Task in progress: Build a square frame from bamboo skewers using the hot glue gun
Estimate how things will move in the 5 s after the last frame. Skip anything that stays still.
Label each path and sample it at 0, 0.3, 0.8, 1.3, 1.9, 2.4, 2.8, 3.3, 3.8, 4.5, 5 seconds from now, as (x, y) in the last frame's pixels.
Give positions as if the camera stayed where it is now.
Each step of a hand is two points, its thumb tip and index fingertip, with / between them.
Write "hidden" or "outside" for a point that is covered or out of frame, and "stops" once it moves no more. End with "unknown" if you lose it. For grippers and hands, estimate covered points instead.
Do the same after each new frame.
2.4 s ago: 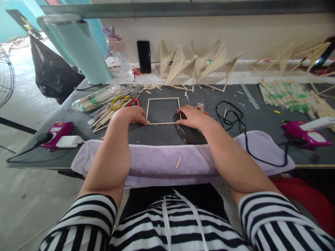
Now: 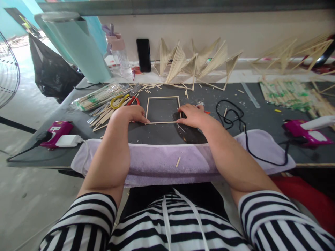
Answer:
single bamboo skewer: hidden hidden hidden hidden hidden (122, 127) (122, 127) (122, 127) (122, 127) (131, 121) (135, 119)
left hand: (148, 124)/(141, 123) (148, 124)/(141, 123) (148, 124)/(140, 122) (149, 124)/(140, 122) (148, 124)/(141, 123) (149, 104)/(145, 105) (147, 101)/(145, 101) (141, 102)/(143, 99) (145, 109)/(148, 98) (131, 121)/(128, 121) (135, 112)/(134, 113)
right hand: (177, 120)/(178, 113) (177, 120)/(178, 113) (177, 120)/(178, 113) (177, 120)/(178, 113) (178, 116)/(178, 110) (180, 110)/(178, 108) (178, 112)/(176, 110) (179, 113)/(175, 109) (179, 113)/(176, 109) (207, 103)/(209, 106) (203, 119)/(204, 111)

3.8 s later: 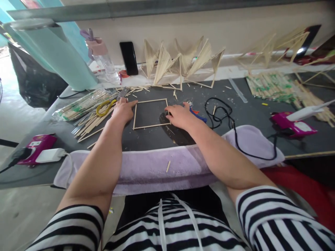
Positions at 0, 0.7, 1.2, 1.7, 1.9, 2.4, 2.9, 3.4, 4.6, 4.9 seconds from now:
blue hot glue gun: (195, 114) (195, 114) (189, 113) (189, 103) (194, 78) (166, 103) (161, 111) (160, 114) stops
single bamboo skewer: (95, 144) (109, 132) (110, 131) (127, 108) (127, 106) (119, 102) (107, 101) (108, 103) (110, 103) (112, 103)
left hand: (134, 114)/(137, 103) (118, 129)/(115, 128) (122, 119)/(121, 120) (133, 100)/(132, 100) (131, 95)/(130, 95) (122, 89)/(126, 92) (115, 85)/(120, 90) (123, 88)/(126, 91) (124, 90)/(128, 93) (124, 91)/(129, 94)
right hand: (167, 116)/(164, 111) (195, 103)/(197, 106) (193, 119)/(194, 112) (191, 109)/(190, 108) (197, 90)/(194, 86) (161, 118)/(158, 114) (155, 124)/(160, 126) (154, 126)/(160, 127) stops

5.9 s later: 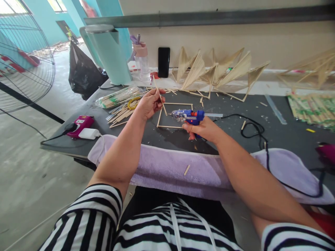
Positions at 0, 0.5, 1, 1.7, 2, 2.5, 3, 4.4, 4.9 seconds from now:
single bamboo skewer: (160, 97) (160, 97) (159, 100) (156, 101) (157, 103) (154, 107) stops
left hand: (161, 89)/(164, 93) (161, 90)/(163, 92) (162, 93)/(162, 98) (158, 98)/(161, 103) (159, 103)/(161, 107) (157, 105)/(158, 110) (158, 109)/(158, 114) (160, 113)/(160, 117) (160, 113)/(161, 118)
right hand: (181, 127)/(187, 129) (180, 128)/(187, 128) (183, 120)/(188, 125) (179, 125)/(183, 123) stops

